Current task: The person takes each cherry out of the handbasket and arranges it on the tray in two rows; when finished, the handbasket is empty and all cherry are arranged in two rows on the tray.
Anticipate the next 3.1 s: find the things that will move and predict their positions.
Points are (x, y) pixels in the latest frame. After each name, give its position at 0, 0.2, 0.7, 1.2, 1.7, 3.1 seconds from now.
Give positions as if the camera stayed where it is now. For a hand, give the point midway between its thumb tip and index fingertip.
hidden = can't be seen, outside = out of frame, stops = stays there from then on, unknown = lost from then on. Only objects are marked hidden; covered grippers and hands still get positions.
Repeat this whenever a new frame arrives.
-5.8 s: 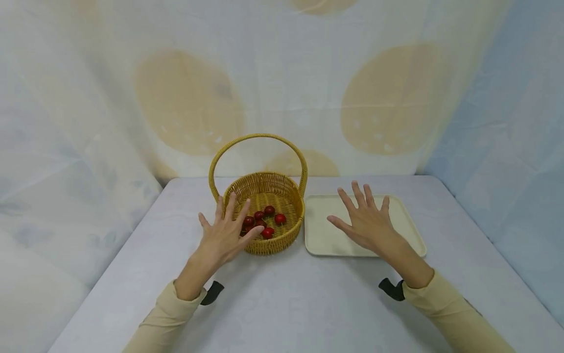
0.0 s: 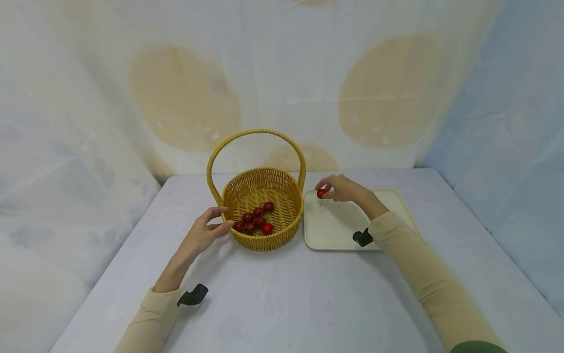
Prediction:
right hand: (320, 194) (318, 195) (317, 196) (320, 188) (314, 187) (274, 206)

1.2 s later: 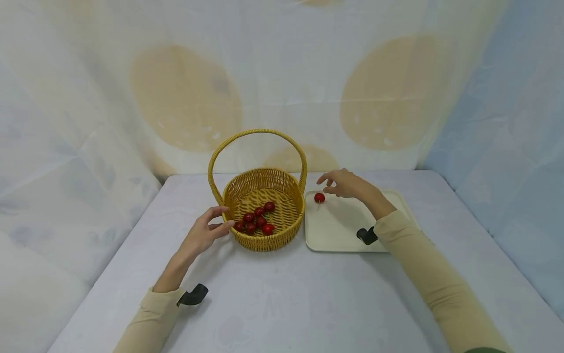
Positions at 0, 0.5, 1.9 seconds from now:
right hand: (322, 189) (316, 188) (275, 206)

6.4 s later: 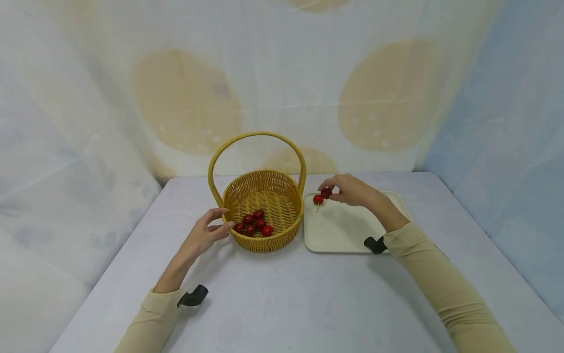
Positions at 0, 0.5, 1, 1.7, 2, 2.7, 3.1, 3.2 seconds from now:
right hand: (325, 196) (331, 197) (330, 198) (330, 198) (327, 194) (305, 197) (291, 201) (288, 203)

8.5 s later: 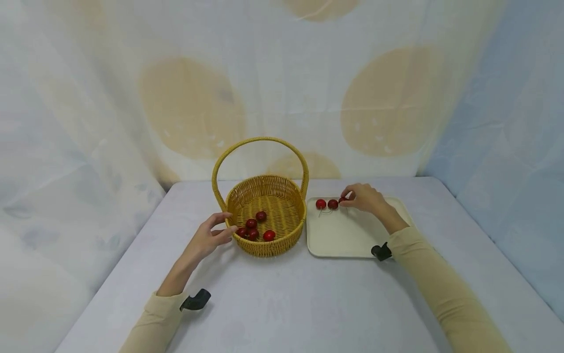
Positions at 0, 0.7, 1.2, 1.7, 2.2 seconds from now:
right hand: (341, 201) (342, 201) (340, 195) (318, 197) (290, 208)

